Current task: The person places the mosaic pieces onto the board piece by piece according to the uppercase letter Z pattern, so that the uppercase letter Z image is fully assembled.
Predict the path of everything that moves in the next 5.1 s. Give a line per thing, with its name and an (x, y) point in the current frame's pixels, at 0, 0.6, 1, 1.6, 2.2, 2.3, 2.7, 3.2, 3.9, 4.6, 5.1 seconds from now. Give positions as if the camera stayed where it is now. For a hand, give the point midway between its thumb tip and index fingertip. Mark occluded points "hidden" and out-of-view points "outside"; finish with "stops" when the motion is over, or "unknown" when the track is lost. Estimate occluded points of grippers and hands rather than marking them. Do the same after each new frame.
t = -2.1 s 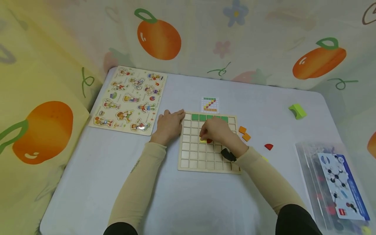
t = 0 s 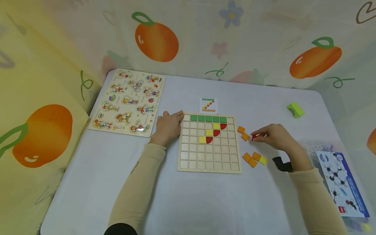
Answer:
red quarter-circle tile: (254, 137) (215, 141) (201, 147) stops
yellow square tile: (263, 160) (263, 160) (263, 160) (263, 160) (263, 160) (263, 160) (263, 160) (262, 159) (245, 148) (195, 145) (193, 147)
right hand: (248, 138) (214, 139) (200, 146) (206, 145) (234, 144) (237, 146) (250, 152) (259, 159) (241, 146) (193, 143) (189, 146)

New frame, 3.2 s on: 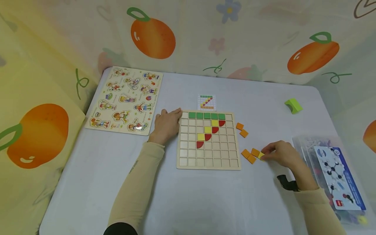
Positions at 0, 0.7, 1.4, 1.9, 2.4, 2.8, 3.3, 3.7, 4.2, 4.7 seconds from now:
yellow square tile: (261, 155) (244, 145) (194, 143) (192, 145) stops
orange square tile: (240, 127) (240, 127) (240, 127) (240, 127) (240, 127) (240, 127) (239, 126) (240, 122) (237, 121) (212, 137)
right hand: (257, 156) (240, 143) (192, 141) (188, 144) (194, 141) (208, 136) (233, 124) (237, 121) (234, 120) (209, 135)

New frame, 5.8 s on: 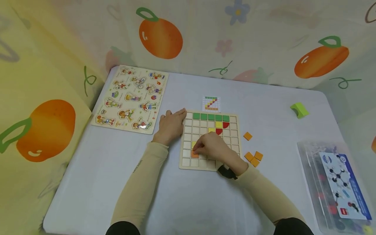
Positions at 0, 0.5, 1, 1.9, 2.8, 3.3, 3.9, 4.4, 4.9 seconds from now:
orange square tile: (248, 136) (248, 136) (248, 136) (240, 134) (204, 152) stops
right hand: (191, 151) (219, 135) (242, 133) (238, 132) (199, 150) (199, 152) (230, 136) (247, 139) (254, 156)

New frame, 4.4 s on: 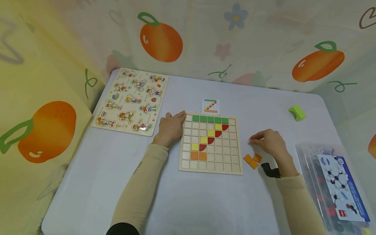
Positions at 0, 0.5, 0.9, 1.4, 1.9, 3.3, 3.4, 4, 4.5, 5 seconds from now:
orange square tile: (257, 158) (257, 157) (257, 156) (235, 143) (212, 152) (211, 157) stops
orange square tile: (248, 159) (248, 159) (248, 159) (248, 159) (248, 159) (248, 159) (248, 159) (248, 158) (247, 154) (241, 141)
right hand: (246, 141) (253, 157) (253, 155) (232, 142) (208, 151) (234, 144) (238, 145) (243, 157) (244, 157) (238, 141)

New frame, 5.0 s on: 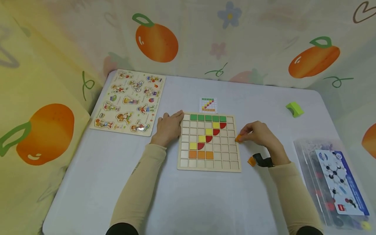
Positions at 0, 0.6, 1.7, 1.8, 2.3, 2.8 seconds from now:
orange square tile: (239, 138) (218, 153) (218, 156) stops
right hand: (235, 139) (214, 150) (230, 149) (234, 150) (245, 158) unknown

